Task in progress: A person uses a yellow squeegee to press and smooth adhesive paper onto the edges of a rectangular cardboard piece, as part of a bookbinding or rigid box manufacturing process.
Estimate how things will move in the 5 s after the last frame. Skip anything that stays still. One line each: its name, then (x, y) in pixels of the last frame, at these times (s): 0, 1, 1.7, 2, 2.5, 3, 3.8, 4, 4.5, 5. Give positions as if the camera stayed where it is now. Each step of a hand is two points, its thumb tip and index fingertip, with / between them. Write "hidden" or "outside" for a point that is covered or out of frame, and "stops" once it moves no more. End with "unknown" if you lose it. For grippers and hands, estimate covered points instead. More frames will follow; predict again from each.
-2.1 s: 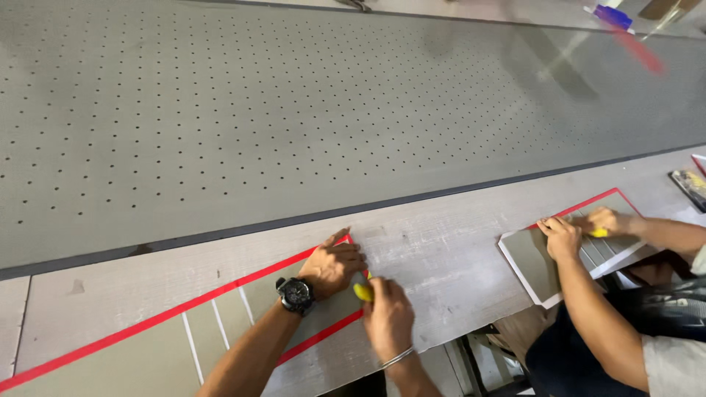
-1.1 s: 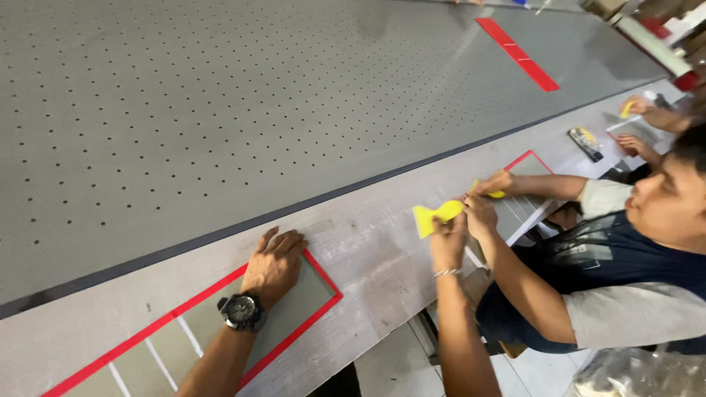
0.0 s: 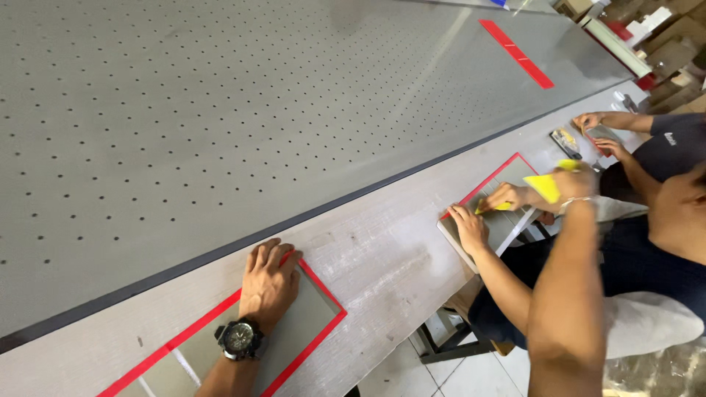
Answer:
yellow squeegee: (548, 183) (385, 173) (324, 196) (245, 261) (215, 282) (207, 285) (217, 287) (221, 284) stops
gray cardboard panel with red paper edging: (215, 353) (236, 311) (428, 148) (428, 148) (428, 148) (428, 148) hidden hidden hidden hidden
left hand: (293, 274)/(299, 259) (344, 358)/(359, 333) (207, 296)/(218, 283) (158, 287)/(162, 275) (194, 306)/(197, 295) (166, 300)/(161, 287) (193, 302)/(187, 289) (203, 306)/(196, 290) (202, 304)/(195, 289) (197, 301)/(192, 287)
right hand: (456, 218)/(442, 203) (381, 186)/(379, 182) (312, 203)/(313, 194) (221, 265)/(222, 256) (193, 283)/(202, 266) (199, 279)/(203, 264) (213, 285)/(212, 264) (218, 279)/(218, 261) (218, 275)/(220, 257) (220, 275)/(223, 256)

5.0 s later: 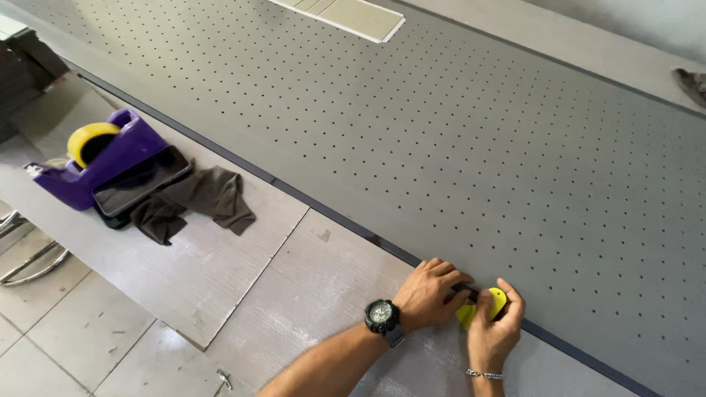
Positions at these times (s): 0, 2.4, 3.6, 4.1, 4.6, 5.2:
yellow squeegee: (485, 304) (417, 177) outside outside outside outside
gray cardboard panel with white-and-red paper flaps: (333, 12) (401, 22) (465, 337) (415, 357) outside outside
left hand: (468, 299)/(472, 287) (451, 278)/(440, 280) (401, 318)/(408, 283) (342, 348)/(347, 320) outside (262, 390)/(259, 369)
right hand: (489, 299)/(503, 289) (426, 177)/(424, 182) outside outside outside outside/(351, 390)

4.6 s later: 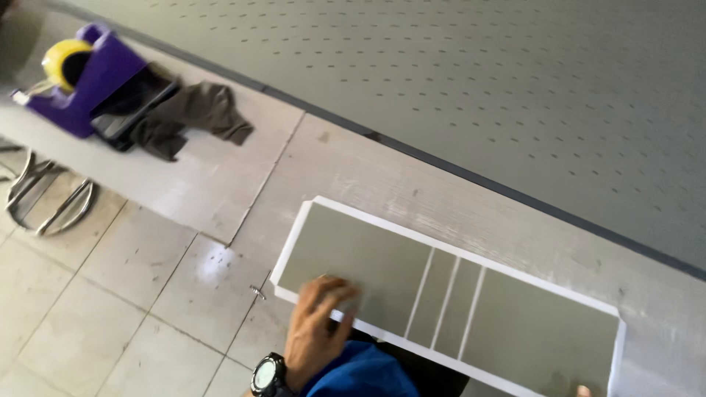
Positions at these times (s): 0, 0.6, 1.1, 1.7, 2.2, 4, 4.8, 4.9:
yellow squeegee: (471, 366) (383, 316) (397, 320) outside outside (581, 395) (554, 341) (593, 357)
gray cardboard panel with white-and-red paper flaps: (446, 301) (428, 286) (435, 293) (444, 312) (423, 304) (419, 294) stops
left hand: (355, 311)/(357, 296) (293, 289)/(287, 276) (283, 299)/(278, 290) (305, 268)/(278, 238) (565, 339)/(592, 333) (616, 344)/(614, 350) (614, 332)/(631, 325) (616, 344)/(630, 325)
right hand: (532, 350)/(561, 350) (364, 315)/(366, 282) (373, 318)/(375, 290) outside outside outside (557, 368)/(568, 343) (588, 374)/(587, 353)

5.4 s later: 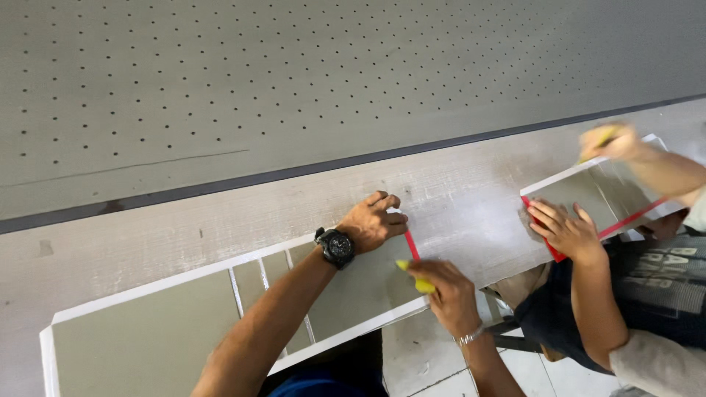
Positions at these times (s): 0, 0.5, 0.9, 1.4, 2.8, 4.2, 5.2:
yellow squeegee: (417, 278) (421, 254) (430, 193) (386, 200) (382, 223) (400, 202) (450, 286)
gray cardboard panel with white-and-red paper flaps: (254, 314) (256, 310) (261, 296) (256, 309) (255, 295) (258, 295) (267, 292)
left hand: (409, 232)/(406, 234) (412, 230)/(400, 233) (390, 207)/(396, 201) (363, 269)/(340, 233) (349, 292)/(335, 253) (349, 287)/(334, 257) (356, 275)/(340, 248)
right hand: (423, 283)/(407, 276) (421, 256)/(421, 252) (424, 206)/(432, 206) (383, 224)/(389, 218) (388, 239)/(373, 231) (400, 215)/(406, 213) (438, 292)/(434, 285)

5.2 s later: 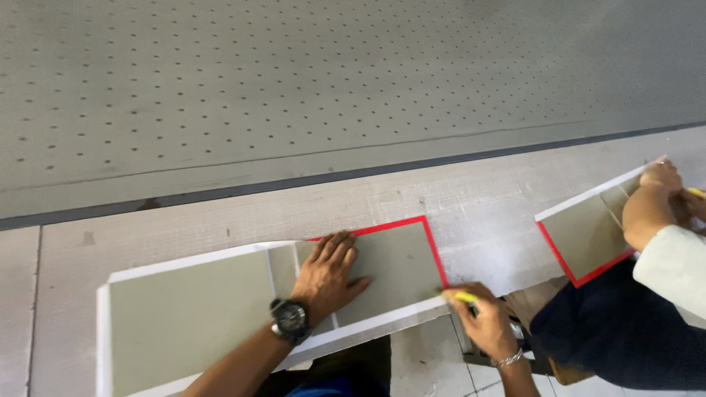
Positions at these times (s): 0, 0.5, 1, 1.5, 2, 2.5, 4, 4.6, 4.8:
yellow squeegee: (464, 297) (411, 204) (384, 213) (349, 244) (377, 227) (336, 247) (467, 246) (376, 208) (329, 208)
gray cardboard panel with white-and-red paper flaps: (285, 298) (304, 285) (309, 286) (303, 286) (305, 284) (305, 286) (302, 290) (346, 264) (342, 260)
left hand: (372, 284)/(356, 257) (387, 272)/(371, 246) (328, 271)/(307, 227) (325, 270)/(311, 243) (320, 291)/(307, 247) (321, 291)/(304, 249) (320, 288)/(300, 247) (337, 258)/(321, 221) (307, 266)/(282, 231)
right hand: (452, 303)/(448, 295) (415, 220)/(412, 213) (377, 224)/(378, 217) (364, 254)/(340, 246) (388, 237)/(369, 228) (349, 256)/(326, 248) (462, 241)/(464, 262) (369, 216)/(364, 208) (328, 219)/(321, 216)

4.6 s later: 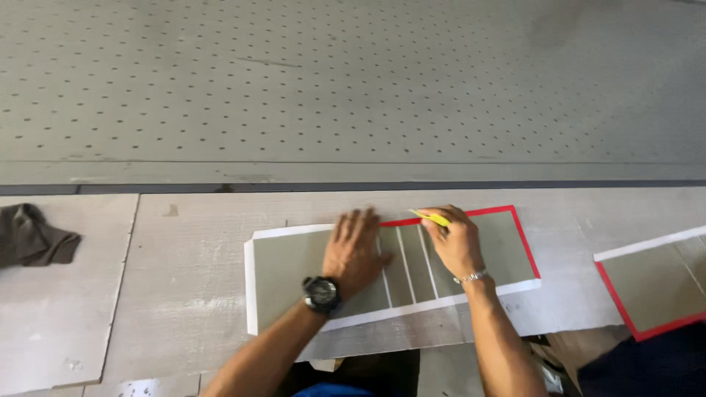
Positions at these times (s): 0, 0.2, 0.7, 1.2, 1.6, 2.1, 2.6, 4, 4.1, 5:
yellow squeegee: (434, 218) (388, 213) (389, 262) (399, 221) (388, 223) (358, 264) (389, 219) (311, 236) (299, 246) (260, 248)
left hand: (388, 261)/(379, 223) (361, 264)/(342, 228) (353, 274)/(343, 240) (351, 286)/(340, 247) (352, 285)/(339, 249) (352, 284)/(336, 254) (351, 282)/(335, 257) (288, 282)/(277, 243) (286, 284)/(269, 239) (285, 286)/(262, 238)
right hand: (425, 225)/(422, 217) (386, 223)/(379, 219) (403, 269)/(385, 259) (410, 237)/(407, 231) (386, 239)/(382, 232) (370, 267)/(361, 263) (394, 226)/(401, 222) (320, 249)/(309, 248) (311, 249)/(296, 247) (272, 261)/(269, 249)

